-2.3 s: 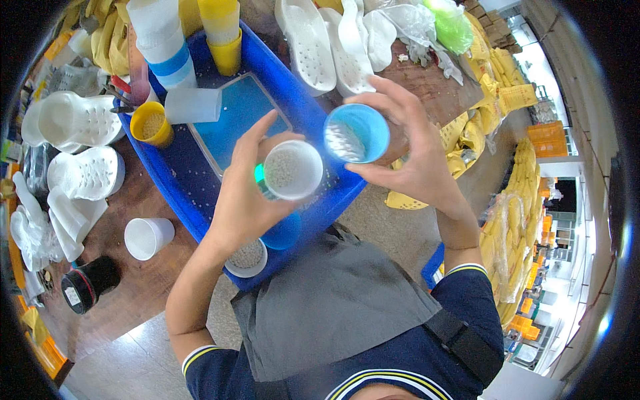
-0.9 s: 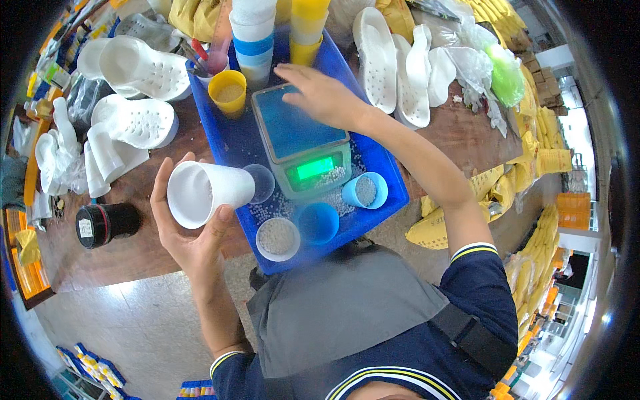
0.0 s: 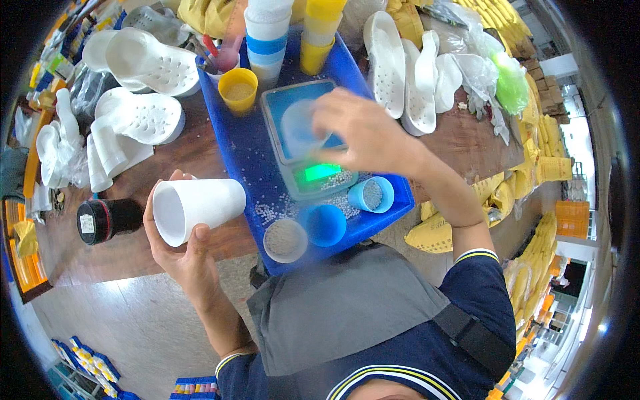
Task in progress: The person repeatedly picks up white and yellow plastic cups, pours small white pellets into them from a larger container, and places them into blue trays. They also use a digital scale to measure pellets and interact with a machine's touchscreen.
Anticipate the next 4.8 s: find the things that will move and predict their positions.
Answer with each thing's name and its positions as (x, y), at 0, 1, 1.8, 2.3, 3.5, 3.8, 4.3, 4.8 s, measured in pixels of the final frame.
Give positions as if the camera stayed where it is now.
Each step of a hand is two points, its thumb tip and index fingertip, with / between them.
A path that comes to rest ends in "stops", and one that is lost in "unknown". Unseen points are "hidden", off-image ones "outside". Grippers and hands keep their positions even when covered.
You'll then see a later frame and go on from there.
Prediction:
tall white plastic cup: (197, 208) (179, 216) (178, 244) (211, 239) (176, 243) (211, 180) (271, 125) (263, 74)
small translucent measuring cup: (303, 126) (314, 108) (314, 108) (314, 108) (314, 108) (314, 108) (311, 119) (313, 119)
left hand: (204, 221)/(160, 182) (175, 227)/(142, 204) (181, 268)/(134, 228) (231, 244)/(189, 223) (185, 265)/(135, 229) (227, 194)/(170, 151) (288, 149)/(270, 94) (328, 105)/(327, 88)
right hand: (318, 158)/(322, 132) (344, 188)/(343, 185) (365, 183)/(357, 181) (359, 181)/(347, 178) (372, 143)/(373, 134) (354, 124)/(357, 90) (307, 143)/(312, 99) (310, 140)/(315, 97)

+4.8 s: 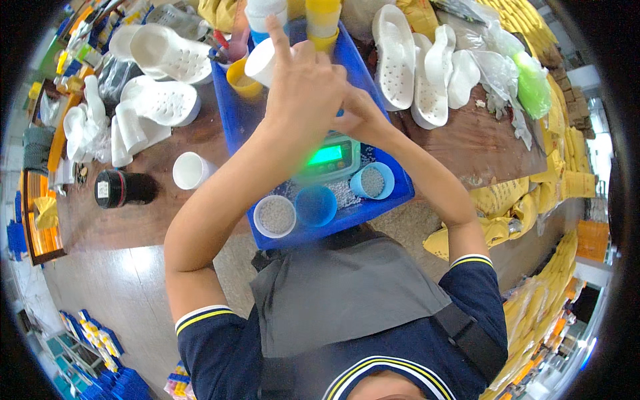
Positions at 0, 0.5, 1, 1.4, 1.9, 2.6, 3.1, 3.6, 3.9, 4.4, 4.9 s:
tall white plastic cup: (262, 62) (174, 186) (190, 217) (203, 213) (208, 215) (209, 215) (214, 213) (210, 215) stops
white cup of pellets: (274, 216) (274, 216) (356, 110) (345, 76) (338, 69) (334, 70) (334, 73) (333, 68) (335, 73) (334, 70) (339, 73)
left hand: (323, 90)/(322, 74) (171, 188)/(147, 151) (169, 224)/(164, 190) (188, 220)/(183, 184) (191, 221)/(188, 188) (191, 221)/(187, 189) (195, 217)/(193, 185) (191, 221)/(187, 190) (190, 222)/(187, 191) (192, 222)/(189, 189) (190, 227)/(187, 193)
right hand: (312, 125)/(318, 85) (294, 221)/(258, 198) (371, 144)/(372, 48) (355, 90)/(340, 51) (346, 84)/(324, 52) (340, 77)/(321, 57) (342, 84)/(320, 60) (341, 75)/(321, 57) (342, 85)/(328, 50) (339, 82)/(319, 54) (347, 85)/(335, 50)

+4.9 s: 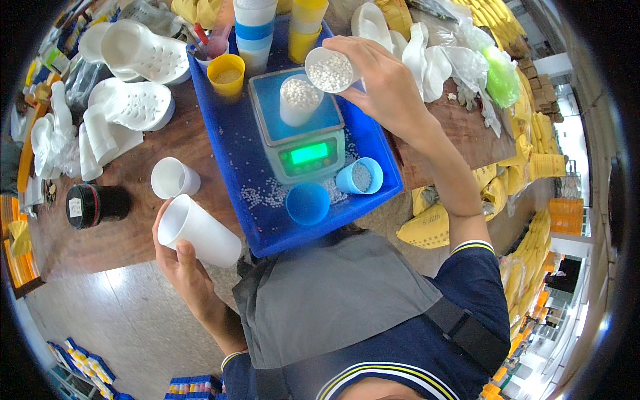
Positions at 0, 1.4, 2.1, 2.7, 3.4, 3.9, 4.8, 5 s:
tall white plastic cup: (198, 231) (198, 233) (197, 231) (199, 228) (198, 229) (197, 230) (186, 230) (185, 224)
white cup of pellets: (334, 69) (331, 71) (331, 66) (336, 69) (335, 67) (335, 68) (268, 216) (268, 216)
right hand: (338, 81)/(331, 46) (336, 83)/(322, 49) (336, 78)/(322, 46) (338, 80)/(329, 44) (337, 77)/(330, 44) (339, 79)/(333, 45) (298, 141)/(294, 121) (311, 91)/(312, 86)

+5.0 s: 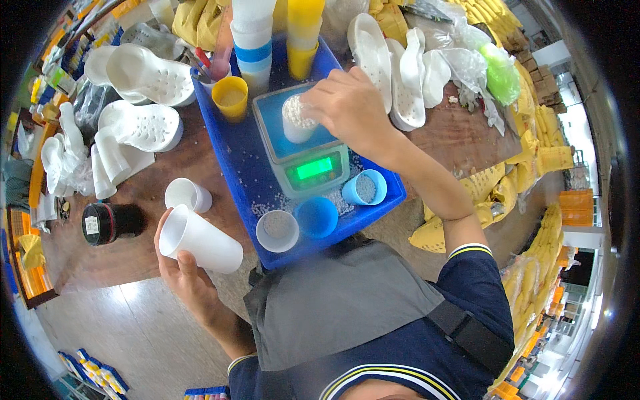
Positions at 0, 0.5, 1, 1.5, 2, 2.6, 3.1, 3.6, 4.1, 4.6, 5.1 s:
tall white plastic cup: (199, 240) (192, 211) (270, 161) (272, 148) (158, 373) (128, 390) (95, 382) (62, 370) hidden (70, 380) (93, 385)
small translucent measuring cup: (298, 118) (298, 118) (300, 115) (288, 92) (294, 116) hidden hidden hidden hidden hidden hidden
left hand: (178, 254)/(168, 212) (165, 220)/(160, 182) (297, 145)/(262, 116) (304, 157)/(271, 101) (224, 311)/(151, 293) (147, 366)/(128, 350) (101, 373)/(98, 372) (66, 359)/(65, 361) (63, 366)/(62, 366) (72, 375)/(72, 375) (95, 380)/(96, 381)
right hand: (311, 109)/(312, 104) (295, 214)/(291, 210) (299, 146)/(297, 106) (291, 132)/(261, 122) (335, 113)/(334, 65) (146, 352)/(137, 356) (99, 367)/(97, 368) (65, 354)/(65, 355) (62, 364)/(61, 365) (63, 369)/(63, 370) (72, 367)/(74, 369)

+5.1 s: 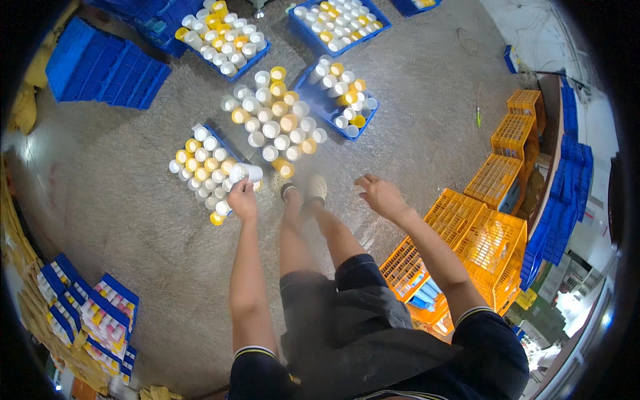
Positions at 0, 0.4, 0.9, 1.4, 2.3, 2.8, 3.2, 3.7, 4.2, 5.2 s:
tall white plastic cup: (245, 174) (248, 139) (254, 135) (269, 107) (303, 94) (307, 83) (307, 83) (307, 83) (313, 89) (302, 92)
white plastic cup of pellets: (271, 129) (271, 129) (270, 131) (285, 108) (314, 103) (313, 89) stops
orange-yellow cup of pellets: (288, 122) (288, 122) (288, 126) (314, 103) (324, 111) (321, 102) stops
translucent white cup of pellets: (300, 109) (300, 109) (300, 114) (332, 100) (336, 114) (332, 107) stops
left hand: (251, 183)/(246, 177) (254, 153)/(251, 149) (265, 145)/(260, 151) (272, 125)/(267, 135) (304, 103)/(303, 106) (300, 166)/(295, 170) (266, 146)/(257, 147) (233, 104)/(227, 110) (236, 131)/(230, 133) (240, 141)/(234, 144)
right hand: (363, 197)/(360, 184) (330, 146)/(326, 135) (303, 137)/(295, 132) (326, 124)/(322, 118) (323, 124)/(323, 123) (334, 154)/(328, 147) (310, 128)/(303, 121) (274, 87)/(270, 79) (314, 99)/(316, 95) (306, 103)/(304, 100)

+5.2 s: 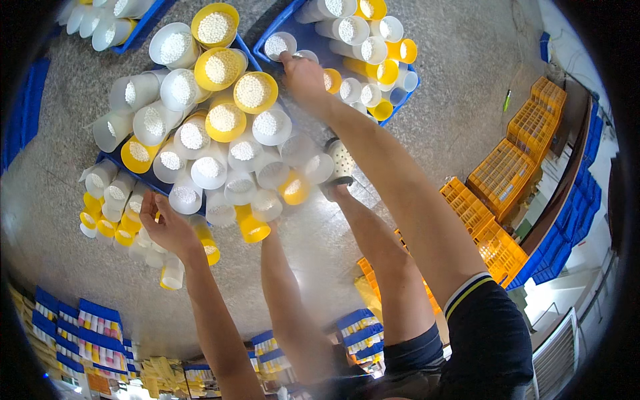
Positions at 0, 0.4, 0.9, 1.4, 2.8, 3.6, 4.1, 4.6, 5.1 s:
tall white plastic cup: (280, 46) (273, 42) (283, 35) (275, 44) (266, 35) stops
left hand: (157, 195)/(150, 194) (154, 193)/(147, 192) (142, 177)/(135, 175) (163, 199)/(153, 197) (316, 83)/(311, 80) (329, 201)/(321, 193) (269, 207)/(269, 212) (149, 161)/(138, 166) (132, 104)/(124, 117)
right hand: (288, 69)/(284, 62) (279, 75)/(280, 59) (305, 85)/(306, 63) (282, 57)/(285, 58) (270, 62)/(265, 52) (323, 129)/(318, 118) (316, 195)/(305, 184) (234, 84)/(205, 66) (201, 45)/(204, 48)

